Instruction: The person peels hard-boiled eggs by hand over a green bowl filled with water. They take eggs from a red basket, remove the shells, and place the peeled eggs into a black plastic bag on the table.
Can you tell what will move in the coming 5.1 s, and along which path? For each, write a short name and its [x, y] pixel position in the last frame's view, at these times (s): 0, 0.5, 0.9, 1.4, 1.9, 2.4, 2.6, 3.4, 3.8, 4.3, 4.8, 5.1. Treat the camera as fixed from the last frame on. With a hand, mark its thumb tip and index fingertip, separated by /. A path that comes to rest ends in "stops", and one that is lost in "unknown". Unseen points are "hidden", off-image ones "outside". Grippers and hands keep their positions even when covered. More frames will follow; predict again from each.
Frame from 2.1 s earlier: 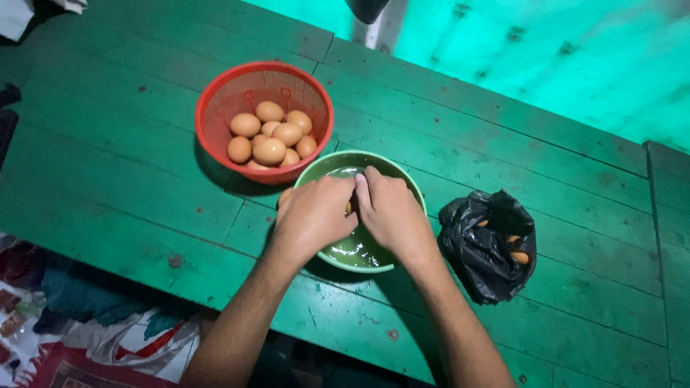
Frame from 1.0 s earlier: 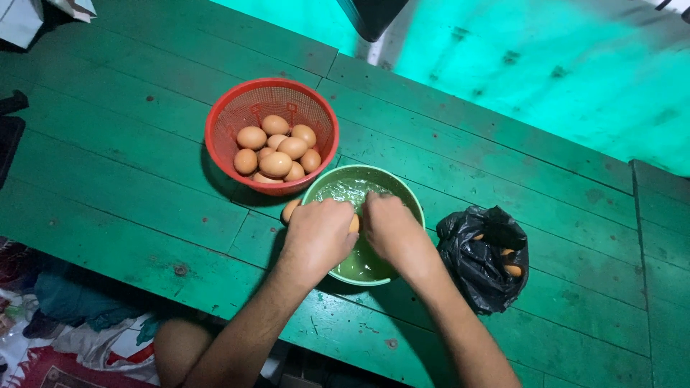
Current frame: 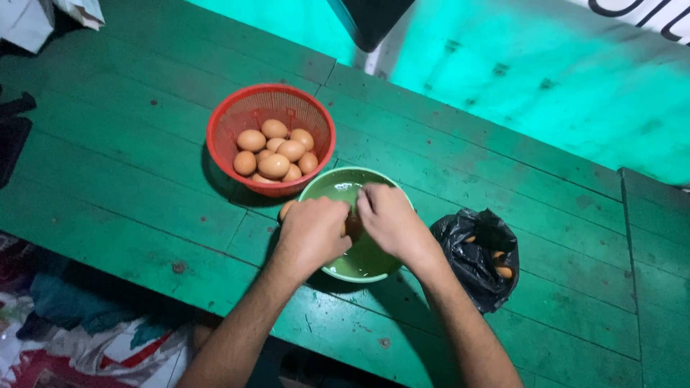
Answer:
left hand: [346, 237]/[336, 230] [350, 235]/[339, 225] [353, 234]/[341, 226] [344, 238]/[335, 227] [346, 234]/[336, 227] [348, 232]/[337, 223] [345, 233]/[334, 225] [347, 236]/[337, 228] [353, 229]/[342, 219] [349, 236]/[337, 226] [348, 237]/[339, 223] [354, 220]/[353, 206]
right hand: [361, 193]/[360, 209] [364, 222]/[368, 225] [363, 190]/[360, 196] [359, 187]/[356, 208] [361, 209]/[366, 222] [365, 211]/[367, 213] [359, 205]/[365, 219] [354, 186]/[357, 208] [368, 216]/[371, 219] [363, 188]/[360, 197] [357, 181]/[359, 202] [371, 195]/[363, 196]

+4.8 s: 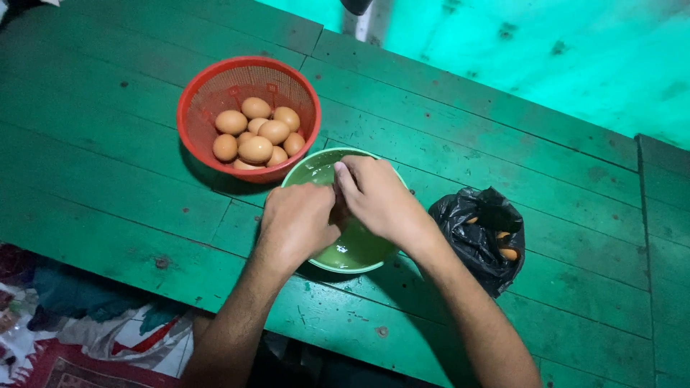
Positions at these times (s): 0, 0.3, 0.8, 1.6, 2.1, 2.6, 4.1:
brown egg: [337, 210] [338, 203] hidden hidden hidden hidden [347, 194]
left hand: [335, 227]/[325, 212] [341, 208]/[340, 192] [335, 209]/[333, 211] [347, 207]/[344, 209] [346, 172]/[342, 186] [334, 196]/[324, 195] [328, 189]/[333, 191]
right hand: [340, 166]/[344, 189] [358, 180]/[351, 181] [352, 201]/[349, 201] [353, 192]/[348, 193] [354, 212]/[342, 172] [346, 224]/[344, 201] [337, 197]/[333, 180]

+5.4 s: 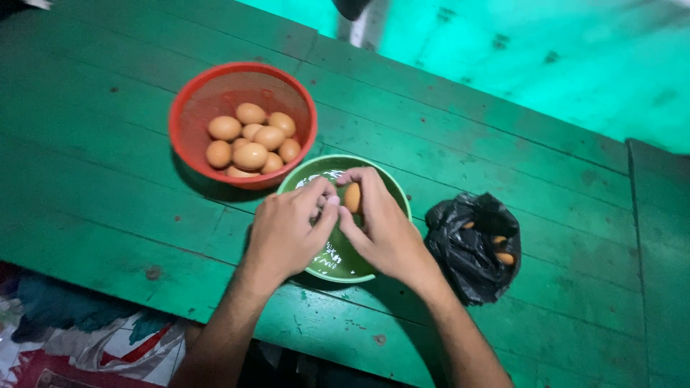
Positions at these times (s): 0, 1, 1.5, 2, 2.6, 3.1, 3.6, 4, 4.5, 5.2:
brown egg: [354, 197] [371, 199] [367, 190] [367, 199] [356, 194] [329, 189] [329, 201] [328, 198] [328, 200] [346, 189]
left hand: [335, 201]/[333, 202] [340, 194]/[340, 201] [340, 202]/[339, 199] [343, 201]/[339, 201] [349, 220]/[348, 179] [330, 197]/[320, 189] [331, 222]/[333, 190] [331, 220]/[325, 183] [344, 206]/[335, 186] [335, 196]/[343, 193]
right hand: [344, 209]/[338, 181] [355, 193]/[354, 195] [368, 182]/[352, 195] [347, 198]/[347, 193] [346, 198]/[347, 172] [352, 192]/[353, 189] [352, 163]/[346, 196] [354, 206]/[352, 208] [350, 170]/[338, 189] [340, 203]/[343, 175]

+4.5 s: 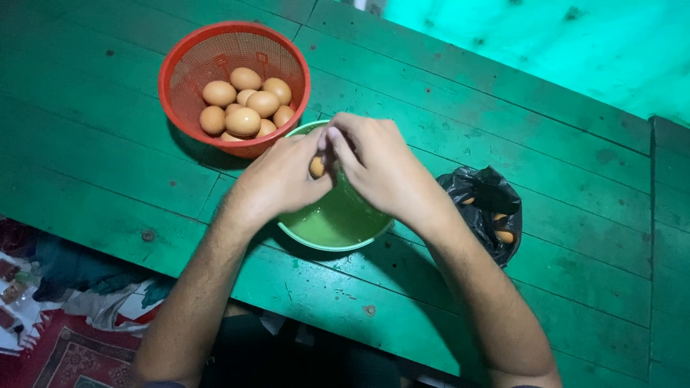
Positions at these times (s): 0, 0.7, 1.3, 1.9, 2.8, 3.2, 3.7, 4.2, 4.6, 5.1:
brown egg: [319, 165] [334, 151] [347, 153] [336, 140] [320, 167] [320, 164] [325, 168] [335, 162] [334, 160] [342, 163]
left hand: [335, 172]/[327, 152] [322, 159]/[334, 158] [335, 161]/[323, 163] [346, 162]/[346, 134] [320, 141]/[337, 161] [319, 142]/[334, 164] [322, 157]/[337, 167] [332, 154]/[340, 163] [330, 149]/[342, 153] [332, 152]/[323, 162]
right hand: [337, 130]/[326, 151] [326, 164]/[331, 135] [341, 143]/[334, 161] [334, 154]/[322, 117] [337, 181]/[326, 149] [330, 181]/[318, 151] [327, 166]/[325, 144] [335, 156]/[325, 144] [335, 157]/[318, 142] [329, 165]/[321, 149]

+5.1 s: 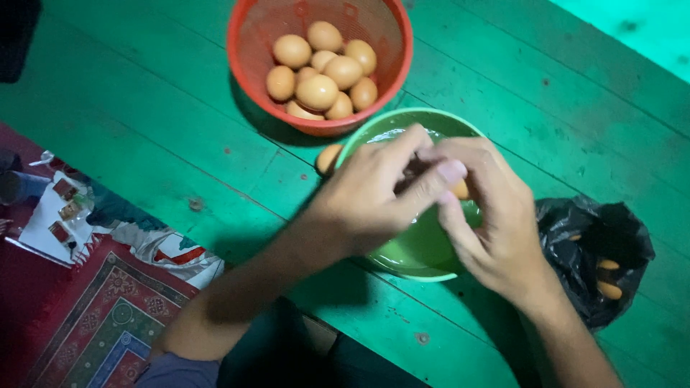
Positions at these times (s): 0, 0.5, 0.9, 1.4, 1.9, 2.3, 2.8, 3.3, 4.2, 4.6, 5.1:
brown egg: [457, 185] [459, 178] [399, 91] [327, 65] [319, 88] [313, 88] [305, 83] [309, 84] [309, 84] [324, 55] [336, 69]
brown egg: [316, 92] [316, 92] [316, 91] [316, 90] [305, 70] [296, 75] [291, 72] [298, 71] [297, 67] stops
left hand: [453, 172]/[425, 175] [422, 183]/[421, 162] [313, 73]/[324, 72] [323, 100]/[307, 70] [303, 52]/[293, 60] [294, 65]/[283, 70] [292, 84]/[280, 61] [297, 80]/[285, 64] [285, 66]/[281, 72] stops
right hand: [442, 189]/[428, 158] [435, 175]/[435, 169] [385, 106]/[377, 77] [333, 88]/[319, 50] [330, 98]/[331, 78] [318, 102]/[314, 75] [309, 97]/[298, 62] [326, 74]/[313, 51] [298, 54]/[316, 36] [319, 61]/[327, 42] [328, 81]/[333, 52]

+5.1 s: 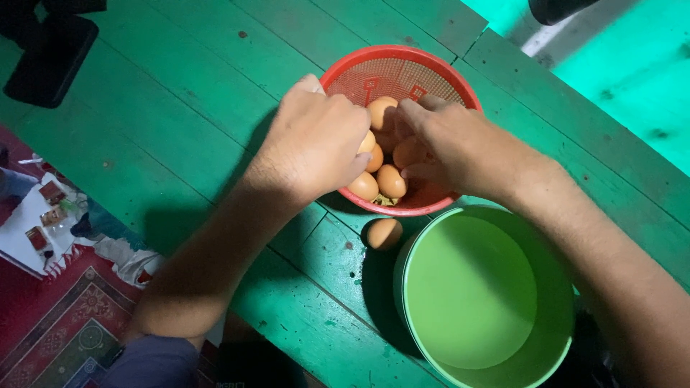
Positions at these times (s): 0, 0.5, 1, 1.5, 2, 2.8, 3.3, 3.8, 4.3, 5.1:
brown egg: [364, 141] [365, 141] [365, 141] [366, 139] [369, 88] [366, 98] [361, 101] [338, 124] [342, 122] hidden
left hand: [362, 146]/[346, 148] [369, 152]/[347, 142] [371, 152]/[350, 138] [367, 151]/[351, 137] [373, 108]/[367, 74] [372, 120]/[368, 84] [382, 101]/[364, 77] [353, 51]/[342, 59] [360, 60]/[350, 65] [375, 96]/[371, 102]
right hand: [402, 167]/[412, 140] [391, 158]/[400, 138] [396, 169]/[403, 148] [411, 141]/[391, 103] [395, 108]/[376, 74] [378, 101]/[380, 68] [356, 130]/[360, 84] [350, 140]/[338, 94] [362, 135]/[346, 100] [397, 155]/[404, 149]

